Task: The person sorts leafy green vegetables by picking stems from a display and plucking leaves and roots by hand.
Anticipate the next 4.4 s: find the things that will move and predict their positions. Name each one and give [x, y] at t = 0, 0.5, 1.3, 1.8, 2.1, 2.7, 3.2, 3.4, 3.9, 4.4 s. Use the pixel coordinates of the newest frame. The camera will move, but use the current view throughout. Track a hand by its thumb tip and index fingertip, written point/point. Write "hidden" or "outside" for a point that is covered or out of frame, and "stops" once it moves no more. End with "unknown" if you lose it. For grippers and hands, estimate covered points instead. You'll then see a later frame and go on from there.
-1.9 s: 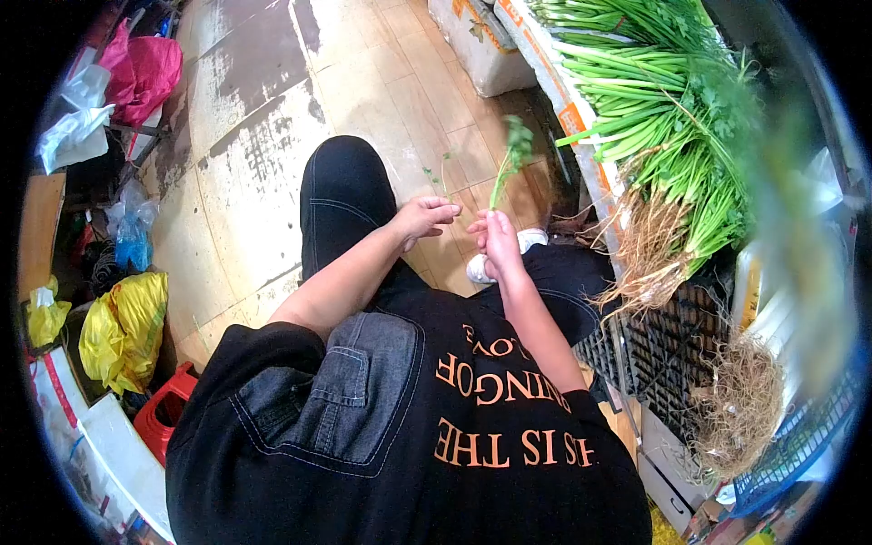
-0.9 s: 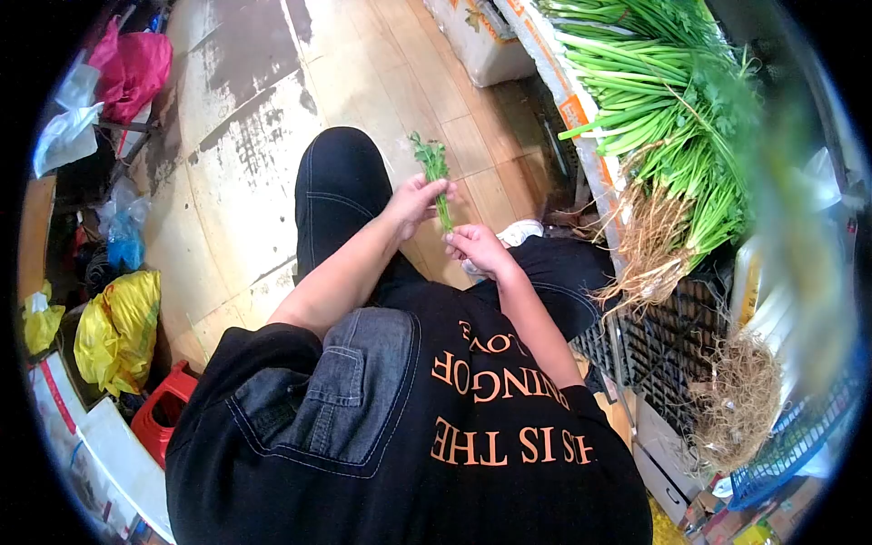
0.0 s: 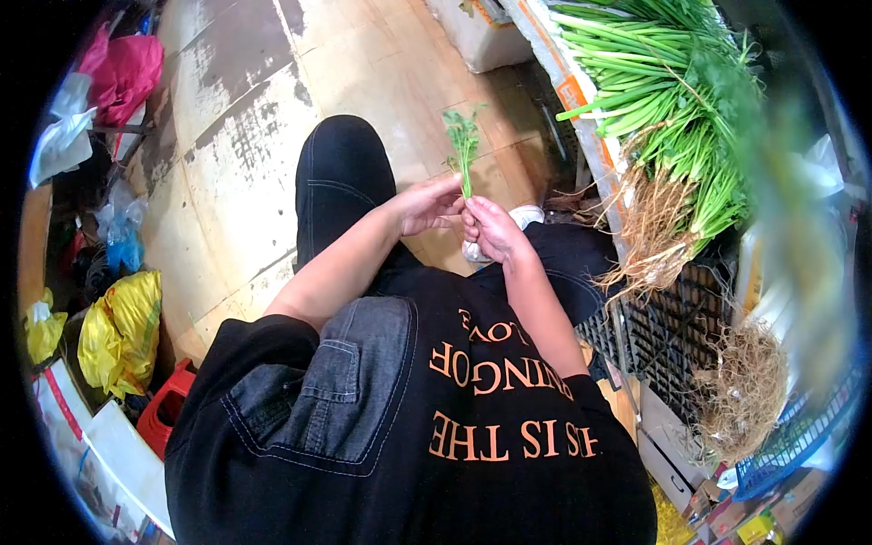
small cilantro sprig: [465, 153] [417, 144] [438, 152] stops
left hand: [456, 175]/[463, 188] [441, 157]/[447, 159] [460, 178]/[467, 178] [458, 180]/[465, 177] [460, 182]/[466, 179] [457, 180]/[464, 179] [458, 182]/[464, 183] [454, 178]/[458, 181] [450, 173]/[455, 172] [450, 172]/[454, 173]
right hand: [468, 201]/[459, 207] [500, 194]/[494, 191] [473, 197]/[468, 195] [471, 195]/[467, 193] [471, 197]/[469, 196] [490, 186]/[487, 186] [472, 197]/[470, 198] [471, 198]/[469, 199] [493, 187]/[494, 188] [465, 197]/[464, 196]

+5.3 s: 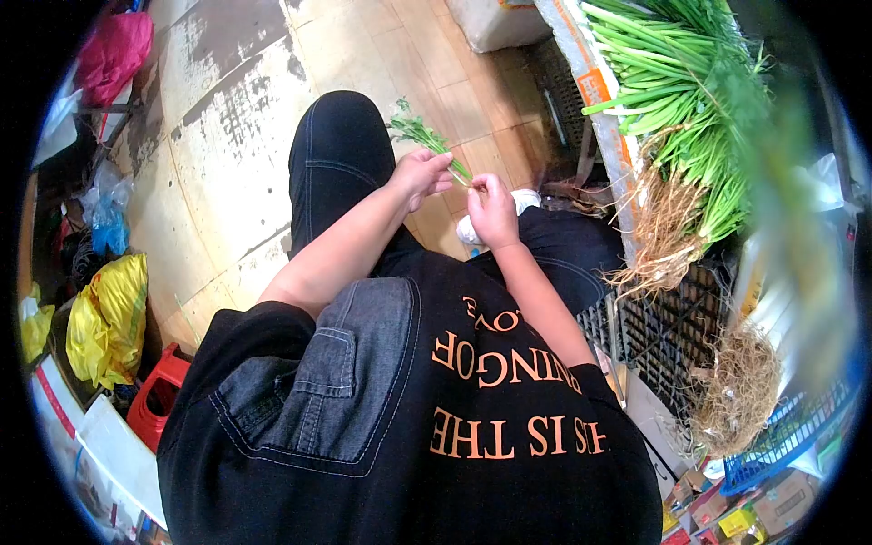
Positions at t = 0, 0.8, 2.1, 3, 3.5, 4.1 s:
small cilantro sprig: [429, 140] [456, 132] outside hidden hidden hidden
leafy cilantro sprig: hidden hidden [731, 148] [736, 155] [757, 112] [690, 18]
left hand: [451, 155]/[450, 159] [463, 162]/[467, 162] outside [737, 147]/[748, 136] [759, 117]/[745, 99] [666, 45]/[666, 50]
right hand: [468, 194]/[477, 182] [462, 188]/[459, 193] [464, 173]/[459, 171] [462, 183]/[456, 180] [465, 187]/[460, 184] [466, 190]/[463, 189]

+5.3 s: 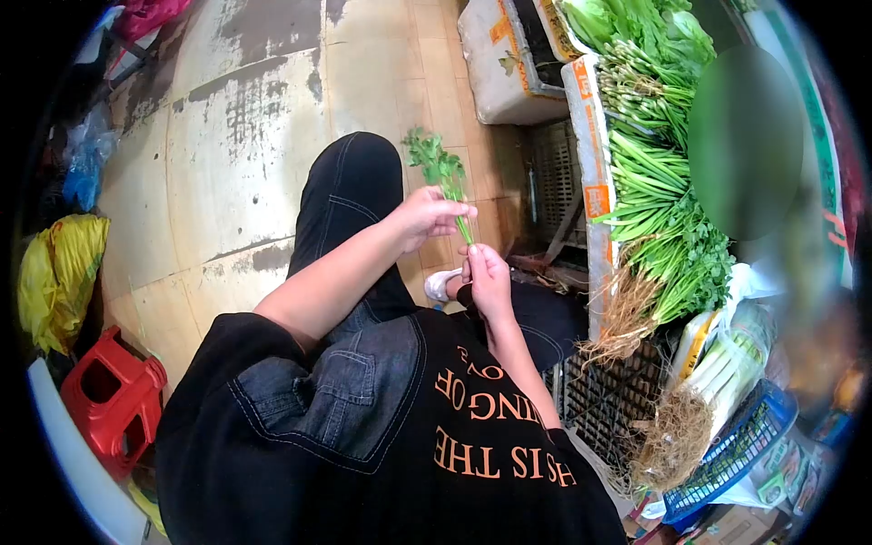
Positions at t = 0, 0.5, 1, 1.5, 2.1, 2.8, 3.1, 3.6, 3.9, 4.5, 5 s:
leafy cilantro sprig: [447, 180] [476, 172] [509, 177] [477, 132] [451, 105] [735, 108] [724, 118] hidden hidden hidden hidden
large cilantro plant with long root: hidden hidden hidden hidden hidden hidden hidden hidden hidden [703, 294] [699, 268]
left hand: [465, 205]/[464, 201] [446, 108]/[442, 98] [483, 186]/[490, 187] [481, 163]/[485, 161] [471, 143]/[465, 142] [726, 92]/[718, 71] [709, 117]/[701, 88] [687, 244]/[688, 238] [688, 312]/[688, 301] [686, 300]/[691, 286] [690, 268]/[686, 240]
right hand: [472, 248]/[460, 250] [511, 255]/[498, 255] [528, 231]/[508, 238] [486, 223]/[473, 241] [475, 252]/[468, 266] [450, 281]/[446, 276] [450, 283]/[445, 276] [446, 285]/[443, 280] stops

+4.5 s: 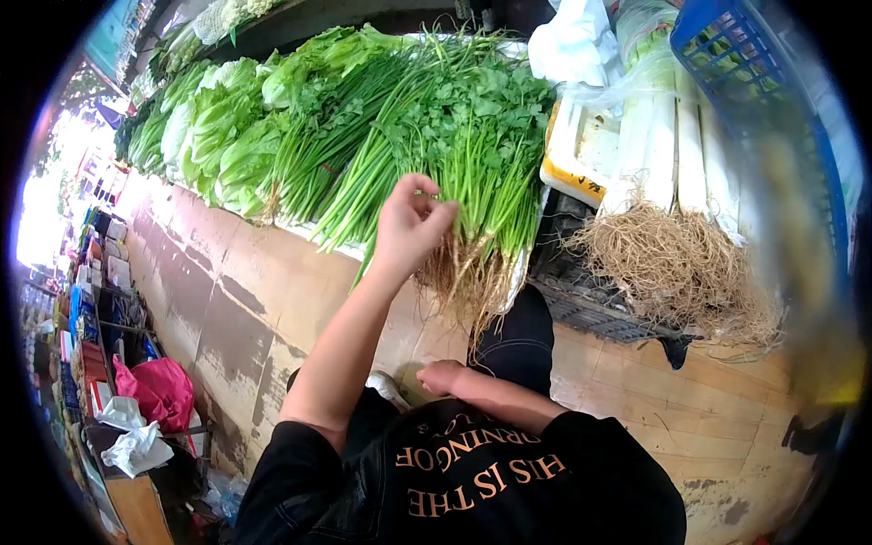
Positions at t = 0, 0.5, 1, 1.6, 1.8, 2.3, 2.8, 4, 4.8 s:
large cilantro plant with long root: [461, 170] [416, 182] [391, 173] [346, 190] [334, 189] [274, 170] [189, 230] [290, 320] [287, 356]
left hand: [456, 204]/[438, 193] [390, 214]/[379, 200] [367, 214]/[361, 192] [348, 239]/[335, 217] [335, 237]/[322, 217] [267, 209]/[265, 191] [195, 287]/[197, 269] [326, 353]/[323, 329] [311, 361]/[311, 337]
right hand: [427, 387]/[426, 384] [427, 387]/[426, 383] [427, 386]/[426, 382] [382, 362]/[375, 354] [349, 392]/[338, 383] [374, 227]/[370, 208] [380, 214]/[378, 190] [347, 352]/[343, 347] [343, 352]/[339, 348]

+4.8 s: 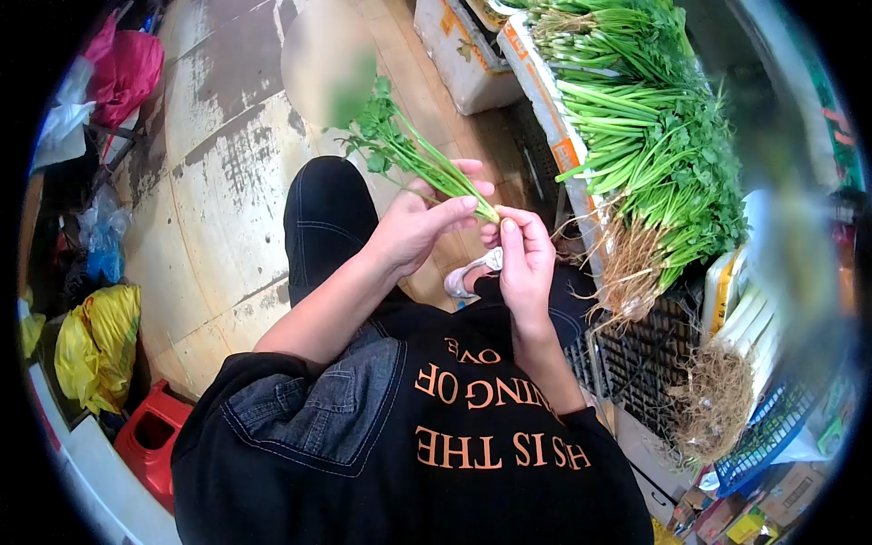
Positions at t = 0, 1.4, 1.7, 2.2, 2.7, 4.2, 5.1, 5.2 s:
large cilantro plant with long root: [416, 154] [409, 165] [388, 157] [358, 135] [369, 134] [422, 131] [433, 124] [440, 110]
left hand: [474, 201]/[477, 169] [438, 189]/[443, 165] [423, 179]/[426, 161] [377, 139]/[383, 125] [386, 144]/[390, 131] [454, 170]/[449, 151] [456, 172]/[457, 140] [461, 153]/[460, 123]
right hand: [502, 223]/[496, 211] [515, 220]/[514, 216] [539, 215]/[537, 213] [510, 213]/[509, 211] [507, 208]/[521, 194] [469, 211]/[466, 207] [468, 217]/[470, 219] [467, 226]/[467, 223]

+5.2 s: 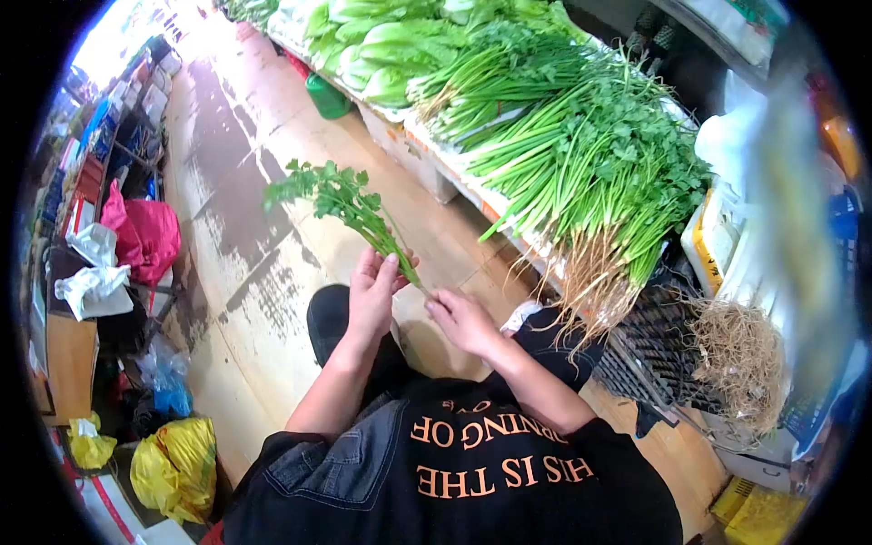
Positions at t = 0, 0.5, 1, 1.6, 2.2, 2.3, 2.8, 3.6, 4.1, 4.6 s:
large cilantro plant with long root: [372, 229] outside [507, 50] [522, 63] hidden hidden hidden hidden hidden hidden
cilantro plant with thin root: hidden hidden hidden [585, 156] [536, 153] [521, 173] [444, 239] [370, 240] stops
left hand: [394, 256]/[390, 233] [452, 36]/[439, 8] [492, 58]/[485, 34] [581, 192]/[564, 171] [524, 174]/[528, 167] [503, 199]/[510, 186] [429, 275]/[438, 252] [372, 258]/[383, 249] [380, 262]/[387, 253] [381, 265]/[386, 255]
right hand: [432, 306]/[435, 304] [464, 322]/[461, 316] [468, 329]/[463, 320] [470, 334]/[467, 326] [470, 333]/[468, 326] [469, 330]/[466, 323] [454, 309]/[443, 302] [413, 295]/[408, 300] [408, 278]/[407, 271] [412, 280]/[404, 282]

